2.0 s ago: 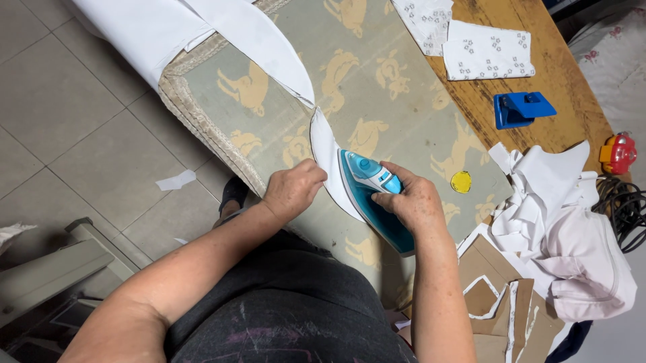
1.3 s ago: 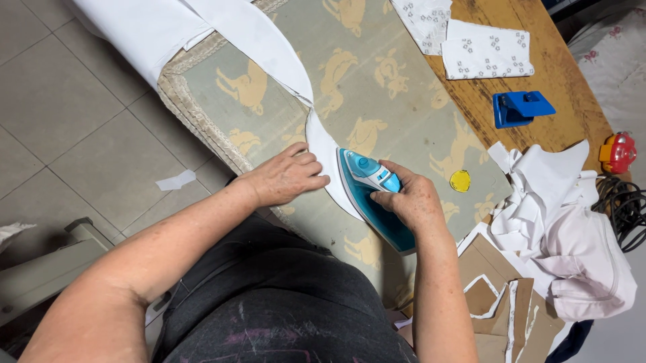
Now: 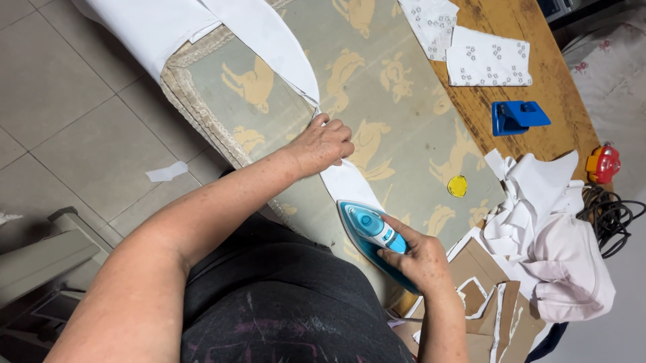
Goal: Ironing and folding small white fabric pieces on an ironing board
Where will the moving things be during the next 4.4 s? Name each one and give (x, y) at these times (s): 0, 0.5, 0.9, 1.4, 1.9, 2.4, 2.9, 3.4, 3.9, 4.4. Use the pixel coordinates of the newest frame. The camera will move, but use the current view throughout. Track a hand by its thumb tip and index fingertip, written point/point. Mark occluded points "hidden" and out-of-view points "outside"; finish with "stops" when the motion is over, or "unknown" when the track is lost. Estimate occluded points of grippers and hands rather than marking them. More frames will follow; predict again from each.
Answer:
teal and white steam iron: (380, 240) (365, 230) (363, 223) (358, 216) (353, 219) (356, 214) (351, 209) (357, 203) (350, 202) (347, 189)
curved white fabric piece with floral side: (345, 182) (343, 177) (339, 169) (339, 169) (338, 167) (335, 163) (335, 162) (334, 156) (335, 155) (329, 142)
left hand: (338, 162)/(341, 154) (339, 152)/(338, 143) (339, 150)/(341, 136) (315, 131)/(303, 110) (318, 139)/(309, 143) (316, 137)/(310, 144) (312, 142)/(309, 144) (311, 140)/(308, 145) (312, 138)/(309, 141) (314, 114)/(308, 115)
right hand: (382, 257)/(386, 220) (368, 244)/(374, 208) (364, 235)/(371, 200) (359, 227)/(367, 192) (355, 232)/(361, 194) (355, 224)/(365, 188) (351, 220)/(358, 184) (356, 211)/(367, 178) (352, 212)/(360, 176) (348, 196)/(357, 161)

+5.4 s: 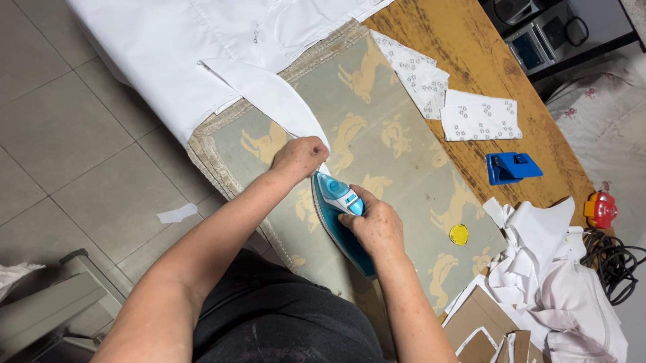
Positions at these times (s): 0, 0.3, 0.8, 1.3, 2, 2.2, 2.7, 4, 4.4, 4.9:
teal and white steam iron: (342, 214) (340, 205) (342, 237) (346, 234) (338, 206) (364, 259) (436, 266) (477, 262) stops
curved white fabric piece with floral side: (324, 169) (330, 179) (341, 195) (341, 195) (341, 195) (341, 195) (341, 195) (357, 272) (297, 227) (345, 228)
left hand: (321, 152)/(322, 156) (293, 155)/(291, 153) (298, 184)/(299, 181) (284, 201)/(284, 199) (302, 198)/(301, 197) (326, 220)/(320, 218) (341, 240)/(338, 241) (390, 248)/(386, 251) (324, 183)/(324, 187) (335, 196)/(335, 193)
right hand: (344, 221)/(354, 189) (341, 206)/(352, 177) (341, 244)/(353, 214) (348, 240)/(360, 211) (339, 209)/(352, 183) (364, 266)/(380, 239) (441, 262)/(461, 251) (450, 302)/(446, 251) (345, 211)/(344, 205) (364, 261)/(373, 253)

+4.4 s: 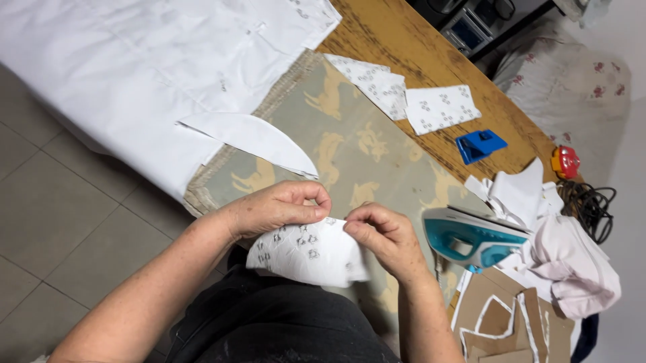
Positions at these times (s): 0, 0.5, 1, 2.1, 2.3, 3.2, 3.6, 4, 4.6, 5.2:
teal and white steam iron: (472, 240) (472, 240) (472, 240) (407, 262) (403, 240) (374, 231) (341, 220) (392, 259) (379, 244) (384, 258)
curved white fabric piece with floral side: (309, 252) (353, 235) (379, 239) (361, 222) stops
left hand: (323, 207)/(324, 210) (332, 213)/(331, 210) (356, 206)/(347, 209) (338, 239)/(357, 232) (344, 242)/(355, 233) (331, 235)/(324, 220) (297, 224)/(286, 212) (325, 234)/(322, 216) (327, 228)/(320, 213) (320, 220)/(309, 206)
right hand: (348, 227)/(345, 223) (374, 265)/(379, 255) (444, 262)/(479, 261) (401, 271)/(418, 277) (395, 250)/(411, 255) (368, 237)/(386, 233) (330, 220)/(348, 213) (384, 263)/(400, 259) (371, 245)/(389, 243) (374, 261)/(393, 258)

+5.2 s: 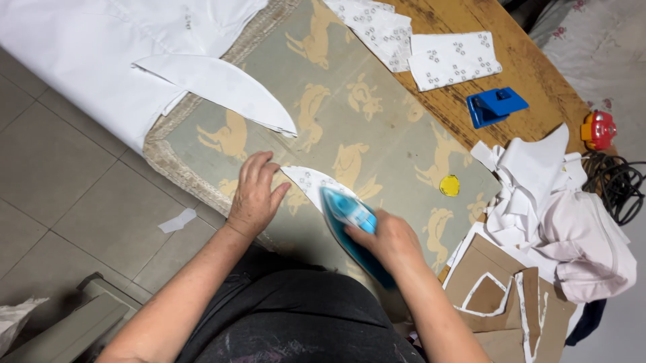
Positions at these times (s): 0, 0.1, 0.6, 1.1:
teal and white steam iron: (356, 228) (379, 244) (420, 181) (460, 237)
curved white fabric piece with floral side: (317, 192) (317, 192) (366, 223) (359, 233)
left hand: (290, 183)/(278, 167) (299, 181)/(289, 164) (350, 204)/(359, 189) (327, 211)/(323, 208)
right hand: (344, 231)/(369, 229) (369, 245)/(391, 245) (417, 168)/(435, 181) (463, 257)/(480, 247)

